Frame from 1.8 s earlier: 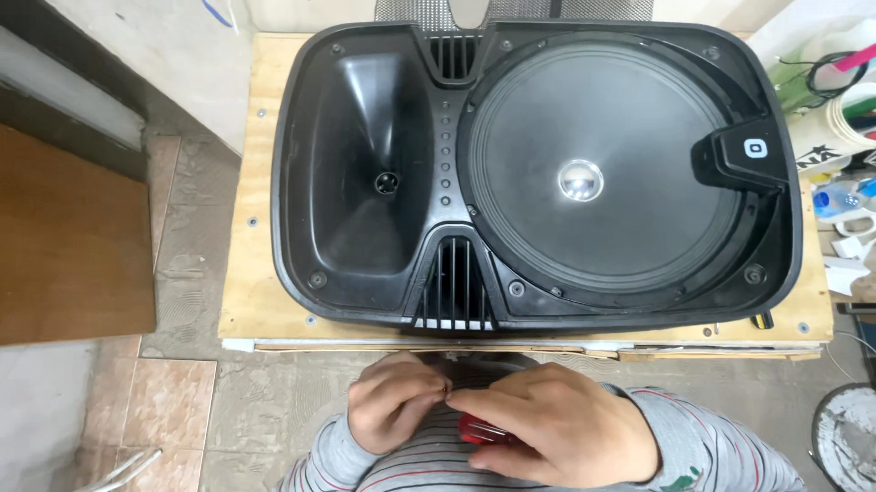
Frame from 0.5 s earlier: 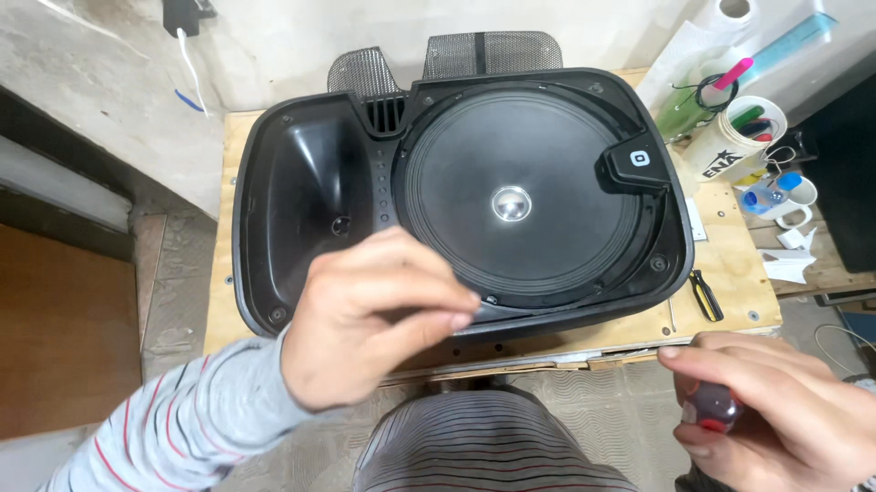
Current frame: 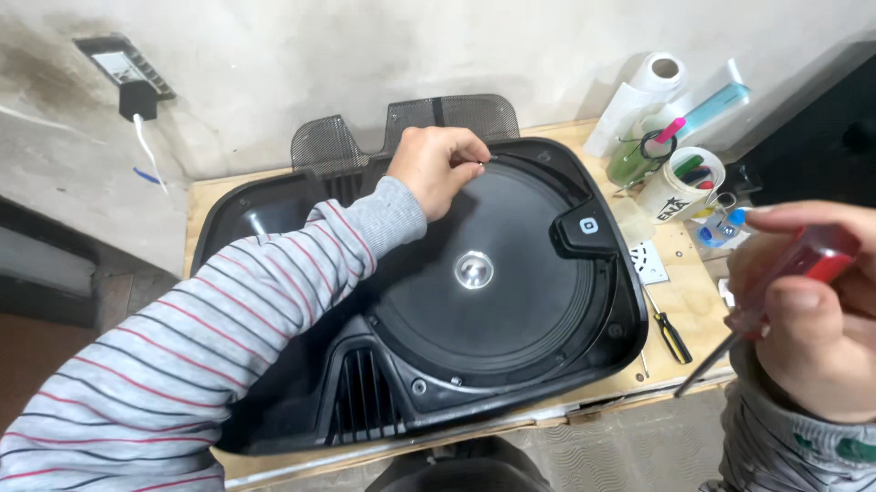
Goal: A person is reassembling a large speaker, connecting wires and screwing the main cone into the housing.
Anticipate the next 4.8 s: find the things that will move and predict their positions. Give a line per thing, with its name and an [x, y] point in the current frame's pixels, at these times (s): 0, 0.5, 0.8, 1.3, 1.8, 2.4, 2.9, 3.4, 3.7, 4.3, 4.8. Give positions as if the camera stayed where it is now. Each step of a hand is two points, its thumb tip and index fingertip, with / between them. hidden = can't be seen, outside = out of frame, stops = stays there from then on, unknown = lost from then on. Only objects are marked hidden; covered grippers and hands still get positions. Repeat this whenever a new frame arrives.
red-handled screwdriver: [773, 298] [641, 32] [622, 17] [611, 16] [607, 43] [694, 64] [743, 73] [797, 84] [817, 95] [746, 165] [650, 338]
small dark screw: [486, 165] [495, 133] [500, 135] [511, 147] [509, 151] [508, 124] [538, 144] [589, 172] [565, 147] hidden hidden
left hand: [482, 169]/[487, 164] [492, 136]/[498, 131] [497, 139]/[502, 134] [507, 145]/[514, 141] [504, 150]/[511, 147] [503, 120]/[507, 122] [537, 139]/[537, 142] [587, 164]/[590, 164] [549, 151]/[557, 149] [508, 329]/[480, 328] [400, 350]/[392, 337]
right hand: [791, 279]/[762, 218] outside outside outside [633, 9]/[629, 3] [710, 23]/[708, 1] [741, 34]/[742, 7] [773, 43]/[773, 9] [776, 60]/[774, 22] [732, 168]/[714, 125] [611, 330]/[599, 297]

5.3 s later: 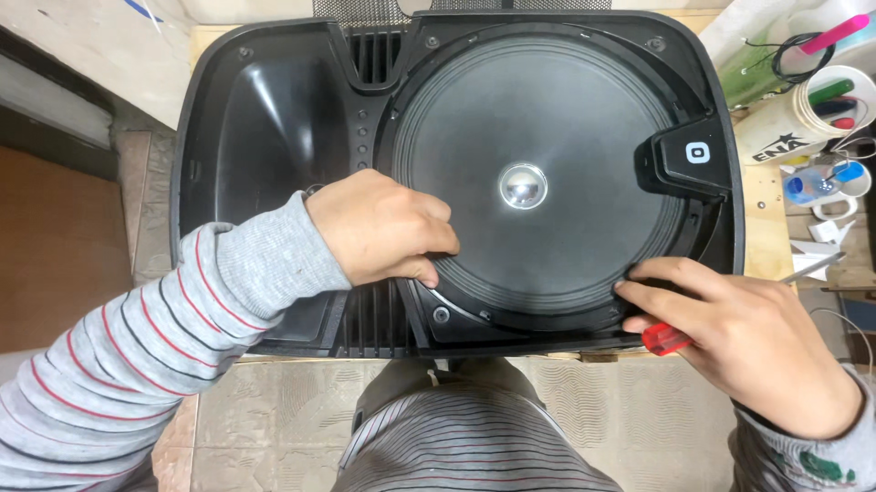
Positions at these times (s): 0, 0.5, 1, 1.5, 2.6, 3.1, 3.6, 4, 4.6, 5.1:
red-handled screwdriver: [677, 332] [677, 334] [675, 333] [669, 351] [650, 370] [642, 390] [651, 397] [602, 361] [640, 356] outside
left hand: [439, 284]/[433, 253] [449, 282]/[424, 260] [453, 288]/[438, 255] [441, 361]/[447, 284] [476, 308]/[463, 290] [501, 307]/[475, 292] [512, 311]/[478, 292] [536, 265]/[486, 270] [493, 262]/[542, 262] [519, 300]/[505, 288]
right hand: [636, 324]/[626, 290] [621, 327]/[619, 299] [617, 328]/[615, 300] [609, 372]/[611, 301] [581, 357]/[618, 285] [586, 348]/[609, 310] [598, 353]/[609, 311] [548, 340]/[555, 312] [580, 335]/[588, 289] [705, 403]/[704, 346]

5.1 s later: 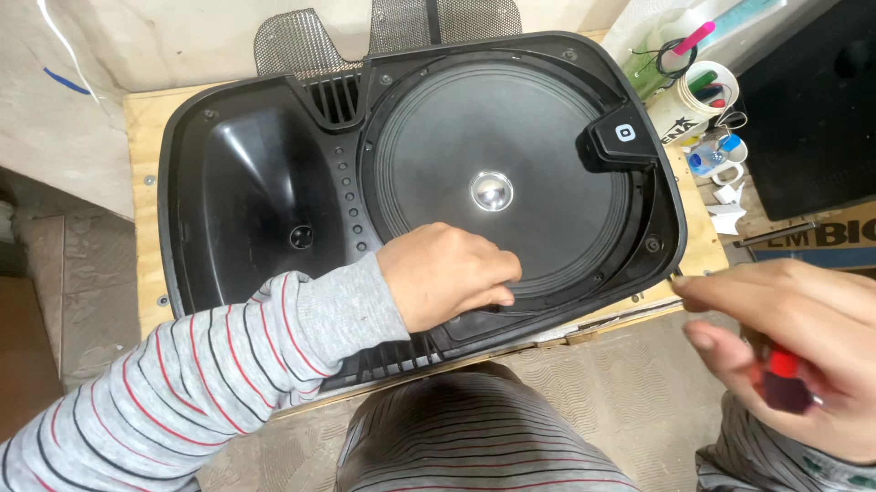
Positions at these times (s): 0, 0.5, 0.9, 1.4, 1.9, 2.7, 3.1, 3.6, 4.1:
red-handled screwdriver: [780, 376] [873, 387] [860, 378] [869, 402] outside [872, 446] [790, 315] [847, 347] [738, 339]
small dark screw: hidden hidden [485, 211] hidden hidden [514, 302] [500, 305] [506, 305] [511, 304]
left hand: [514, 293]/[498, 286] [485, 237]/[495, 235] [456, 199]/[440, 200] [488, 202]/[479, 182] [479, 209]/[475, 202] [510, 297]/[493, 305] [488, 295]/[494, 307] [497, 293]/[489, 302] [505, 305]/[496, 303]
right hand: [692, 330]/[678, 286] [796, 321]/[772, 277] [775, 320]/[759, 276] [783, 344]/[765, 301] [809, 378]/[773, 333] [760, 403]/[732, 337] [812, 333]/outside outside/[815, 347] [700, 347]/[695, 367]

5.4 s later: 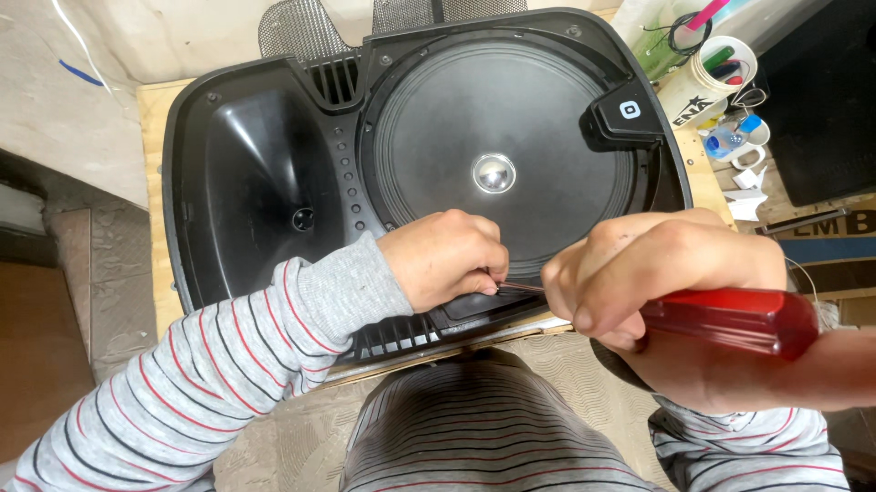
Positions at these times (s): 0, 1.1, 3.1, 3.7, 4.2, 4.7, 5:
red-handled screwdriver: [664, 312] [661, 292] [795, 353] [850, 266] outside outside outside
small dark screw: [498, 286] [501, 290] hidden hidden hidden [601, 254] [602, 254]
left hand: [497, 290]/[492, 285] [349, 95]/[374, 84] [484, 270]/[484, 292] [569, 256]/[558, 264] [559, 257]/[562, 265] [585, 256]/[606, 249] [583, 251]/[609, 248]
right hand: [591, 307]/[606, 350] [859, 287]/[584, 296] [856, 389]/outside [850, 311]/outside outside outside outside

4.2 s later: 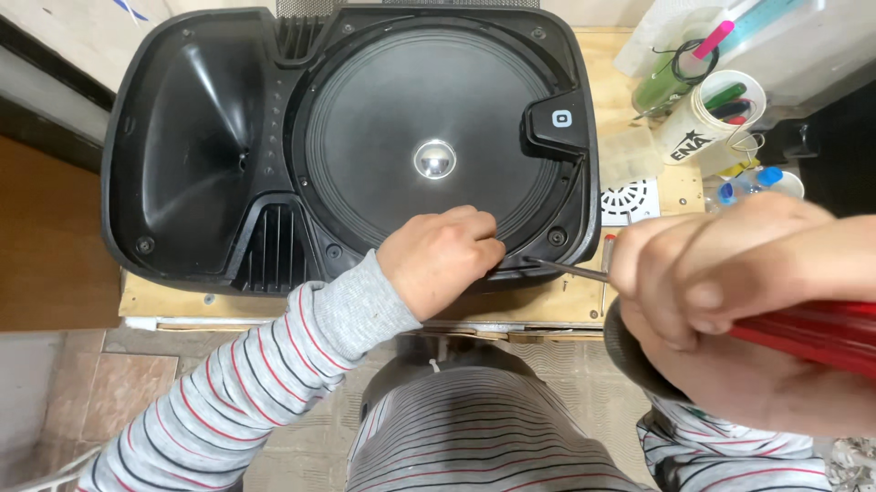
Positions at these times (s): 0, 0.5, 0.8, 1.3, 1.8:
red-handled screwdriver: [739, 317] [634, 298] [624, 289] [608, 283] [553, 207]
left hand: [473, 253]/[470, 262] [493, 258]/[514, 255] [492, 252]/[516, 254] [495, 252]/[514, 255] [496, 257]/[508, 252]
right hand: [730, 315]/[733, 315] [814, 323]/[595, 283] [800, 307]/[590, 274] [779, 301]/[569, 270] [648, 152]/[493, 222]

